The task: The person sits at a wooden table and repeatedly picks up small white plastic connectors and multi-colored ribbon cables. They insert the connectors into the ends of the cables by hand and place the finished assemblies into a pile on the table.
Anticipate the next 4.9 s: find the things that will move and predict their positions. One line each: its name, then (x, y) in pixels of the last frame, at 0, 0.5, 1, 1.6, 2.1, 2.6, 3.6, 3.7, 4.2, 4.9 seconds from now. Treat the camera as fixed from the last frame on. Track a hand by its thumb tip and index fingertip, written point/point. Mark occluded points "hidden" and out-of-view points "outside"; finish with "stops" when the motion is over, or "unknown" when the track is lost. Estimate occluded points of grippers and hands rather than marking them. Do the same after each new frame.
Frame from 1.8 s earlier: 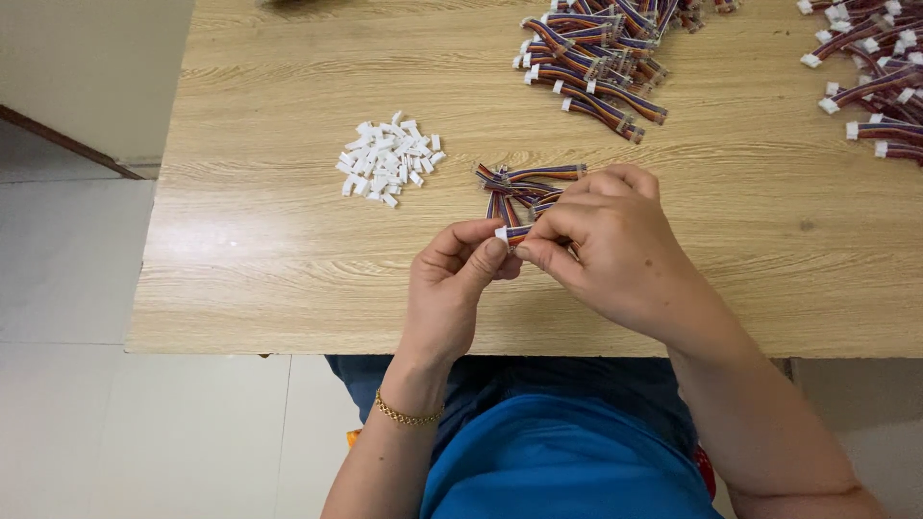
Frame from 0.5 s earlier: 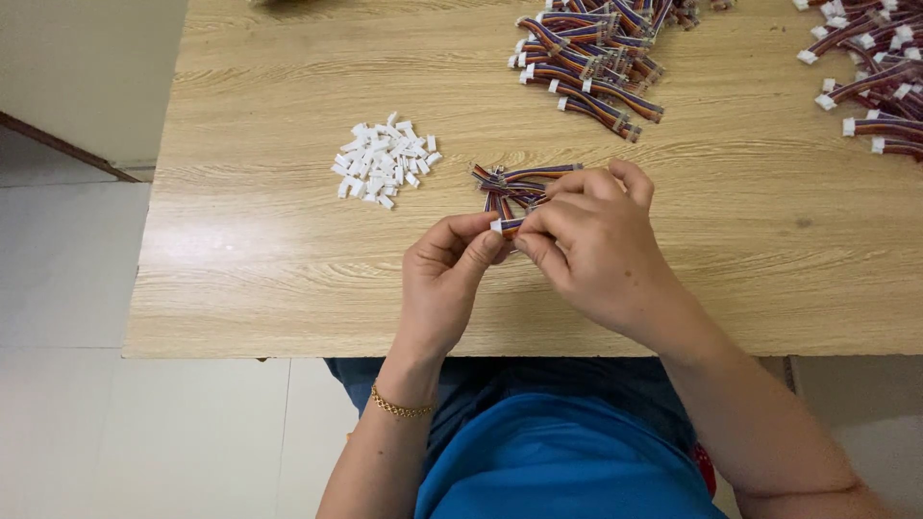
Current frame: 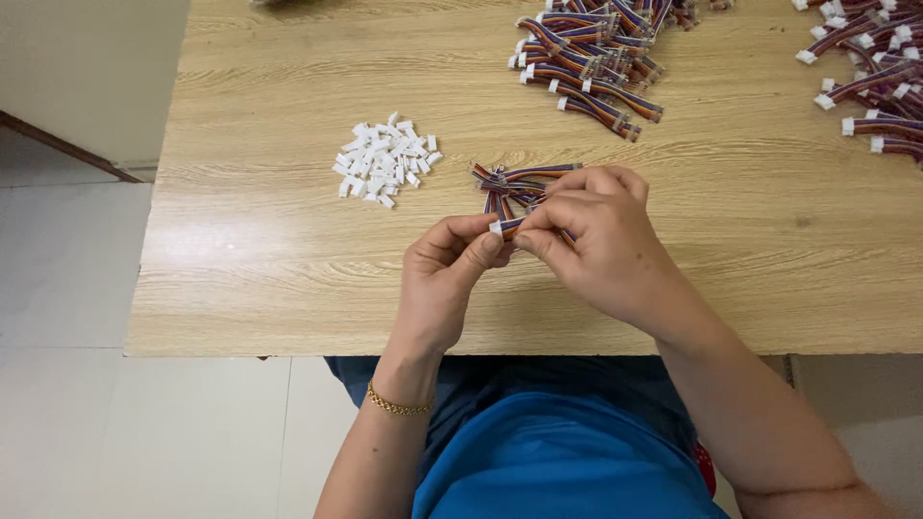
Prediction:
ribbon cable with white connector: (519, 225) (513, 227) (514, 178) (568, 104) stops
multi-colored ribbon cable: (542, 170) (542, 170) (544, 170) (545, 169) (548, 160) (547, 169) (555, 167) (562, 162) (551, 149) (520, 168)
left hand: (495, 242)/(494, 223) (496, 242)/(496, 223) (455, 192)/(461, 174) (469, 242)/(472, 226) (473, 238)/(478, 222) (525, 165)/(521, 133) (543, 198)/(549, 198) (553, 196)/(559, 195) (541, 182)/(545, 184) (501, 182)/(508, 189)
right hand: (515, 238)/(524, 240) (513, 236)/(527, 249) (528, 183)/(524, 188) (578, 176)/(581, 161) (573, 168)/(570, 167) (570, 146)/(571, 110) (562, 149)/(563, 126) (564, 134)/(565, 113) (557, 141)/(554, 120) (529, 166)/(532, 159)

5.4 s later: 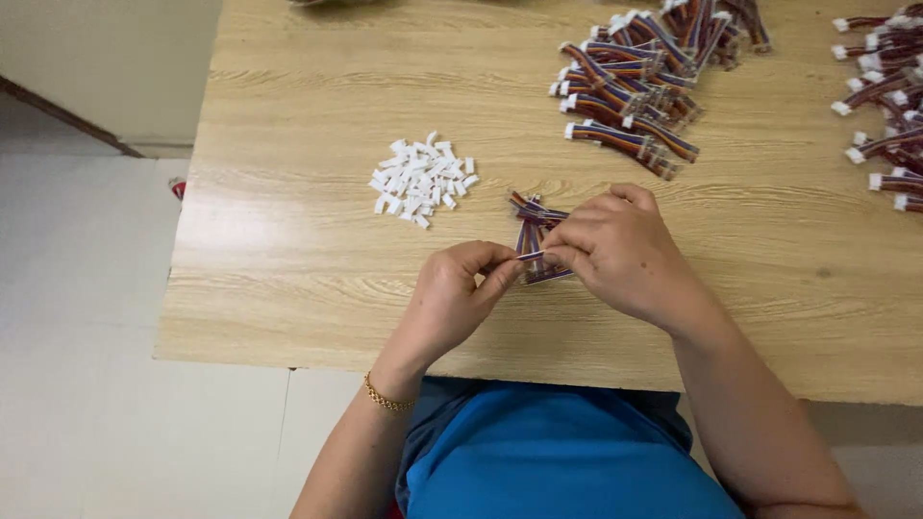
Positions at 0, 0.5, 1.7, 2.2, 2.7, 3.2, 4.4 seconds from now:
multi-colored ribbon cable: (538, 255) (548, 237) (556, 221) (565, 231) (565, 240) stops
small white plastic connector: hidden hidden (509, 195) (521, 224) (533, 236) stops
left hand: (517, 261)/(521, 262) (478, 175)/(472, 171) (512, 206)/(505, 185) (511, 229)/(518, 208) (519, 236)/(530, 218) stops
right hand: (545, 250)/(552, 254) (547, 236)/(551, 249) (560, 231)/(555, 236) (556, 234)/(554, 244) (564, 241)/(567, 255) stops

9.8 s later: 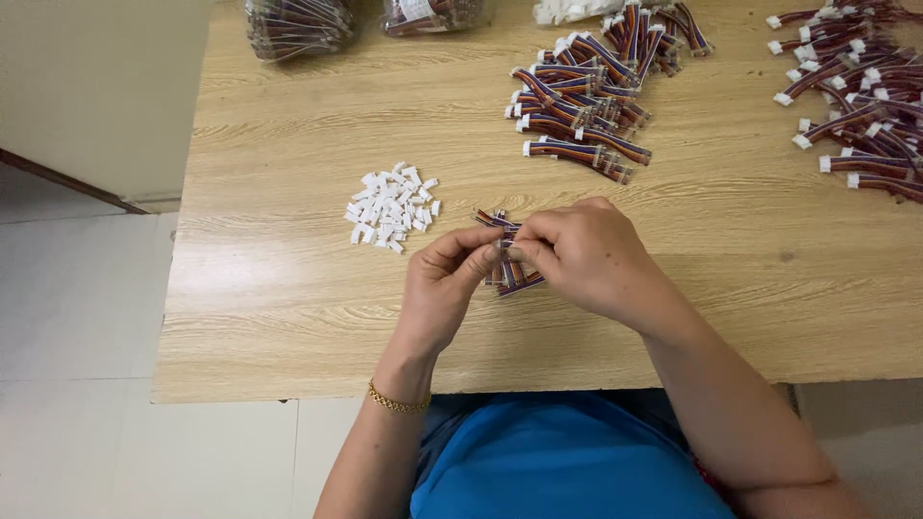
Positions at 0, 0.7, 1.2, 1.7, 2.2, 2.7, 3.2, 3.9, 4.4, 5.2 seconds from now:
multi-colored ribbon cable: (511, 244) (508, 248) (509, 251) (522, 226) (516, 232) (508, 228) (518, 232) (516, 241) stops
small white plastic connector: (498, 245) hidden hidden (482, 217) (474, 226) (481, 224) (494, 227) (488, 246) (492, 247) (502, 242)
left hand: (499, 248)/(500, 230) (499, 252)/(502, 238) (503, 255)/(504, 239) (456, 225)/(472, 216) (472, 238)/(476, 236) (488, 239)/(488, 238) (462, 234)/(469, 221) (483, 247)/(495, 226) (485, 250)/(495, 229) (496, 251)/(499, 230)
right hand: (516, 245)/(527, 253) (509, 250)/(522, 258) (511, 251)/(517, 264) (545, 232)/(541, 242) (537, 238)/(538, 253) (503, 234)/(503, 236) (513, 237)/(520, 248) (515, 264)/(522, 273) (519, 259)/(528, 267) (517, 253)/(534, 263)

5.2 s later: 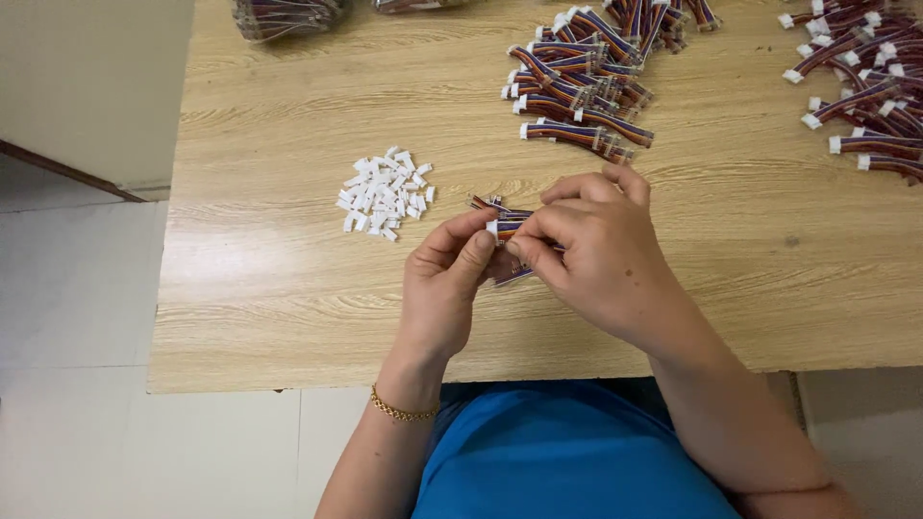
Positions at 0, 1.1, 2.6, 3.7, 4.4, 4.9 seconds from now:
multi-colored ribbon cable: (513, 229) (520, 217) (536, 122) stops
small white plastic connector: (492, 229) (505, 217) (497, 121) stops
multi-colored ribbon cable: hidden hidden (564, 210) (561, 212) (523, 235) (526, 222)
left hand: (488, 238)/(492, 217) (498, 222)/(500, 204) (554, 212)/(561, 186) (531, 233)/(539, 242) (512, 244)/(514, 245) (486, 216)/(506, 214)
right hand: (510, 241)/(527, 251) (521, 223)/(532, 230) (578, 182)/(581, 174) (584, 188)/(588, 158) (521, 237)/(529, 232) (532, 216)/(536, 228)

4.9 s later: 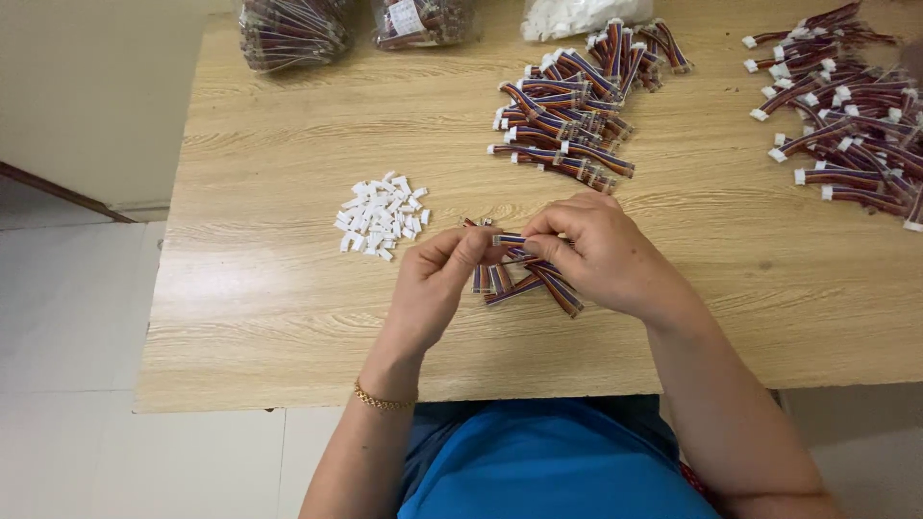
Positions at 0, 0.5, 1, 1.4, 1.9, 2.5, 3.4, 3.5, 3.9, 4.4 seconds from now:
multi-colored ribbon cable: (519, 241) (516, 249) (518, 247) (541, 229) (543, 229) (523, 256) stops
small white plastic connector: hidden hidden hidden hidden (454, 183) (484, 248) stops
left hand: (481, 235)/(500, 234) (502, 247)/(505, 243) (410, 191)/(402, 179) (426, 196)/(418, 185) (457, 191)/(456, 187) (485, 258)/(487, 230) stops
right hand: (524, 236)/(529, 247) (511, 251)/(510, 258) (520, 247)/(520, 255) (539, 228)/(538, 235) (540, 228)/(537, 235) (521, 259)/(521, 274) (513, 265)/(516, 276) (513, 263)/(516, 276) (513, 261)/(516, 274) (511, 255)/(514, 271)

